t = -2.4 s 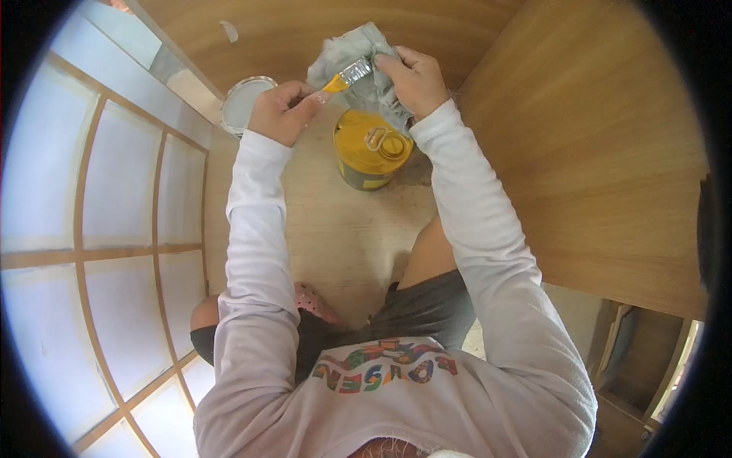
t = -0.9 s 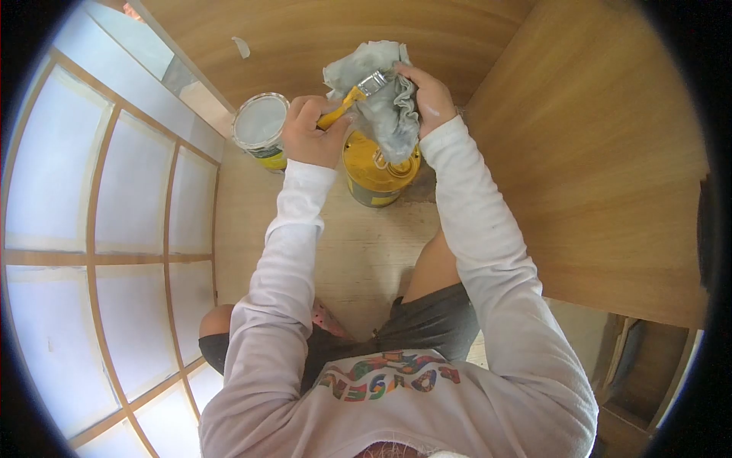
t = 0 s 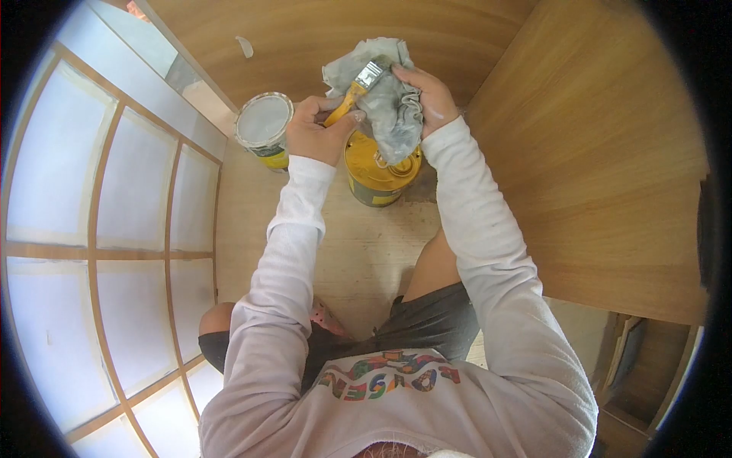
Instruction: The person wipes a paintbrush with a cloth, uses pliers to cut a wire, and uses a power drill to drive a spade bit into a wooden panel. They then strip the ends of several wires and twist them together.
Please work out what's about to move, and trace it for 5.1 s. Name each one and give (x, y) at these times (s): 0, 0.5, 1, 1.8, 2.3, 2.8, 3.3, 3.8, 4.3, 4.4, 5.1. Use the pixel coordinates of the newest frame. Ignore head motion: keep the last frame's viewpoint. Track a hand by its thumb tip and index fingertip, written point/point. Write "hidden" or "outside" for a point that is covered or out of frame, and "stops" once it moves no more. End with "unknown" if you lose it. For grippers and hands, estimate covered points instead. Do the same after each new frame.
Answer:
yellow-handled paintbrush: (356, 90) (354, 80) (405, 71) hidden hidden hidden hidden hidden hidden hidden hidden
gray cloth rag: (382, 94) (382, 160) (393, 157) (393, 157) (393, 157) (393, 157) (393, 157) (393, 157) hidden hidden hidden
left hand: (360, 113)/(343, 105) (352, 97)/(349, 102) (370, 94)/(371, 94) unknown
right hand: (398, 64)/(383, 64) (375, 142)/(386, 136) (406, 76)/(410, 94) unknown

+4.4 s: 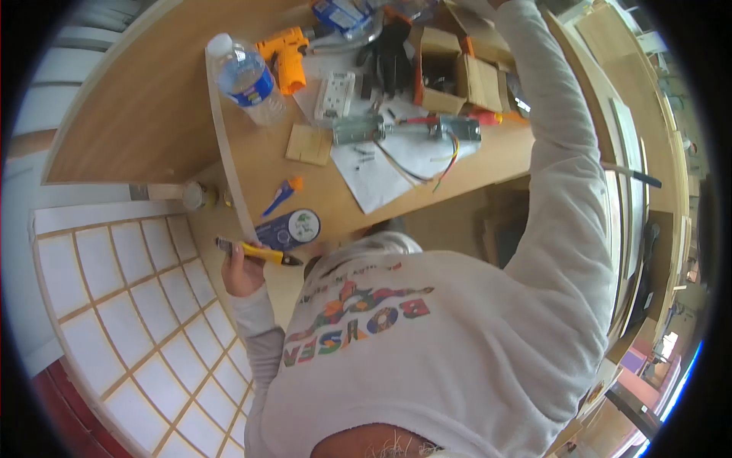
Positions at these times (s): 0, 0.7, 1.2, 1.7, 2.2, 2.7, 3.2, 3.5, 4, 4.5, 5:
yellow-handled paintbrush: (253, 251) (319, 289) (361, 370) (395, 420) (424, 425) (460, 387) (458, 386) (453, 418) (450, 446) (441, 452) (431, 452)
loose white paper sheets: (463, 0) (442, 31) (442, 31) (442, 31) (442, 31) (442, 31) (442, 31) (442, 31) hidden hidden hidden
left hand: (233, 242)/(244, 234) (314, 279)/(322, 272) (366, 351)/(379, 346) (412, 415)/(415, 412) (443, 421)/(444, 417) (473, 375)/(474, 370) (466, 378)/(474, 376) (467, 409)/(474, 408) (473, 447)/(477, 447) outside (516, 449)/(527, 451)
right hand: outside (328, 320)/(338, 303) (353, 395)/(353, 376) (386, 424)/(387, 415) (419, 426)/(419, 421) (457, 390)/(452, 384) (449, 397)/(445, 391) (451, 424)/(445, 418) (447, 449)/(446, 444) (440, 454)/(437, 452) (434, 452)/(430, 450)

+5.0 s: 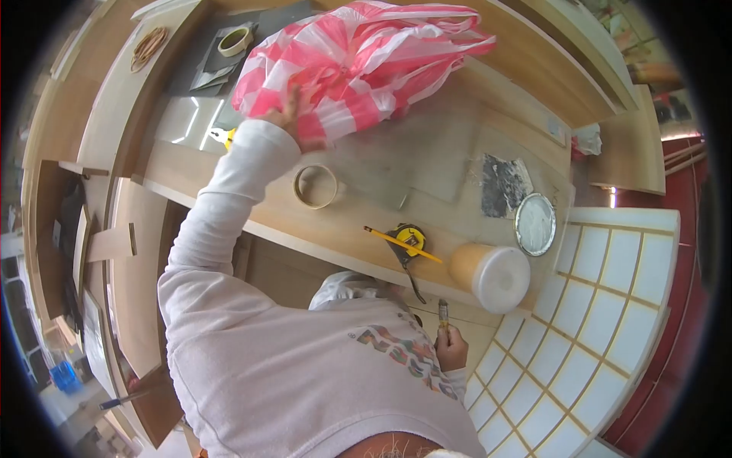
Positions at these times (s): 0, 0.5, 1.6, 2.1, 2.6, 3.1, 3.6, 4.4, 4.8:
yellow-handled paintbrush: (444, 324) (438, 326) (515, 371) (570, 365) (600, 312) (617, 238) (615, 168) (634, 132) (653, 152)
pink and white striped plastic bag: (355, 66) (344, 69) (370, 50) (370, 50) (370, 50) (370, 50) (370, 50) hidden hidden
left hand: (318, 145)/(297, 83) (273, 120)/(259, 61) (514, 373)/(514, 361) (580, 354)/(580, 348) (605, 298)/(603, 295) (618, 229)/(614, 226) (609, 161)/(608, 162) (630, 121)/(626, 122) (652, 147)/(651, 147)
right hand: (439, 328)/(441, 324) (435, 328)/(436, 327) (515, 375)/(507, 375) (570, 370)/(565, 365) (599, 313)/(594, 318) (618, 242)/(616, 238) (621, 165)/(618, 170) (636, 131)/(632, 131) (654, 151)/(652, 152)

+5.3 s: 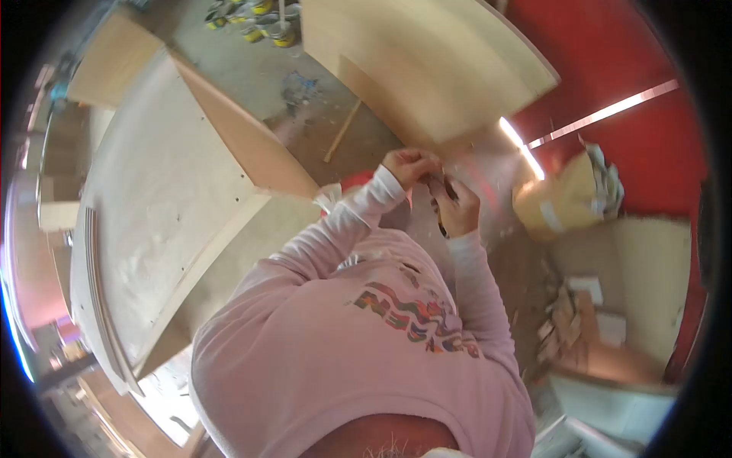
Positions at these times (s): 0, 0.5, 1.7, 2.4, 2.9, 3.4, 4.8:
yellow-handled paintbrush: (437, 190) (344, 73) hidden (143, 87) (106, 83) (76, 109) (55, 164)
left hand: (430, 158)/(435, 157) (335, 74)/(337, 77) (202, 34)/(204, 39) (136, 95)/(138, 93) (102, 91)/(104, 87) (72, 113)/(73, 112) (54, 167)/(55, 167)
right hand: (432, 180)/(434, 175) (342, 71)/(342, 70) (193, 0)/(195, 1) (84, 28)/(81, 31) unknown

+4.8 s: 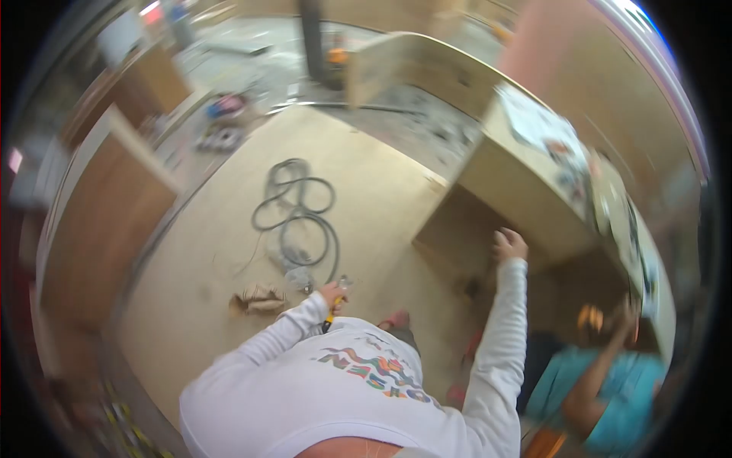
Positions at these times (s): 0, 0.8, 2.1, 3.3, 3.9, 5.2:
yellow-handled paintbrush: (337, 302) (421, 151) (509, 118) (511, 112) (505, 101) (495, 101)
orange-handled cutting pliers: (560, 155) (547, 148) (535, 99) (536, 100) (518, 86) (505, 83)
left hand: (343, 290)/(343, 292) (423, 148)/(426, 151) (515, 113)/(518, 118) (520, 106)/(522, 114) (508, 97)/(507, 106) (497, 101)/(498, 106)
right hand: (498, 232)/(502, 228) (549, 148)/(555, 151) (524, 153)/(527, 140) (524, 151)/(522, 145) (511, 141)/(507, 131) (495, 137)/(493, 134)

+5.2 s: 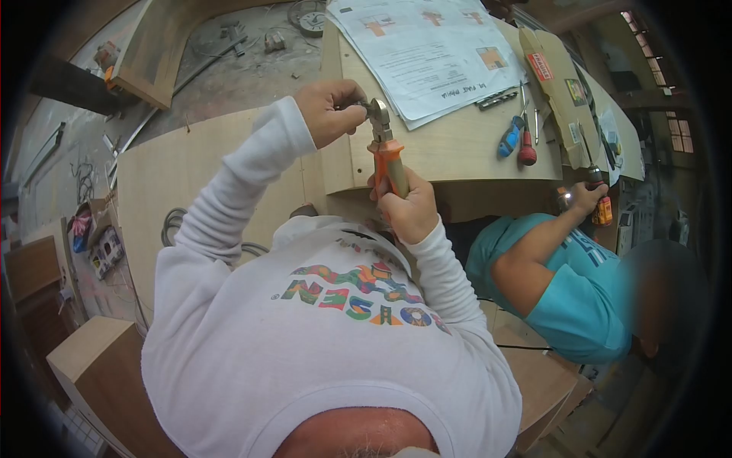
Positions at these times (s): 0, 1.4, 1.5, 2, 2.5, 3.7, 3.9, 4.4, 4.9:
yellow-handled paintbrush: (355, 105) (369, 124) (373, 126) (398, 138) (402, 137) (392, 146) (367, 149) (366, 140) (370, 145)
orange-handled cutting pliers: (385, 149) (394, 168) (395, 169) (409, 181) (417, 180) (418, 184) (428, 173) (421, 161) (419, 161)
left hand: (361, 110)/(364, 107) (373, 123)/(371, 128) (376, 127)/(374, 132) (399, 134)/(400, 139) (400, 127)/(403, 135) (397, 133)/(403, 137) (390, 126)/(405, 124) (389, 126)/(393, 108) (389, 111)/(392, 109)
right hand: (388, 195)/(381, 185) (403, 209)/(395, 188) (405, 211)/(398, 189) (416, 219)/(413, 203) (421, 225)/(408, 205) (416, 230)/(406, 213) (420, 220)/(412, 200) (416, 209)/(407, 187) (419, 206)/(409, 181)

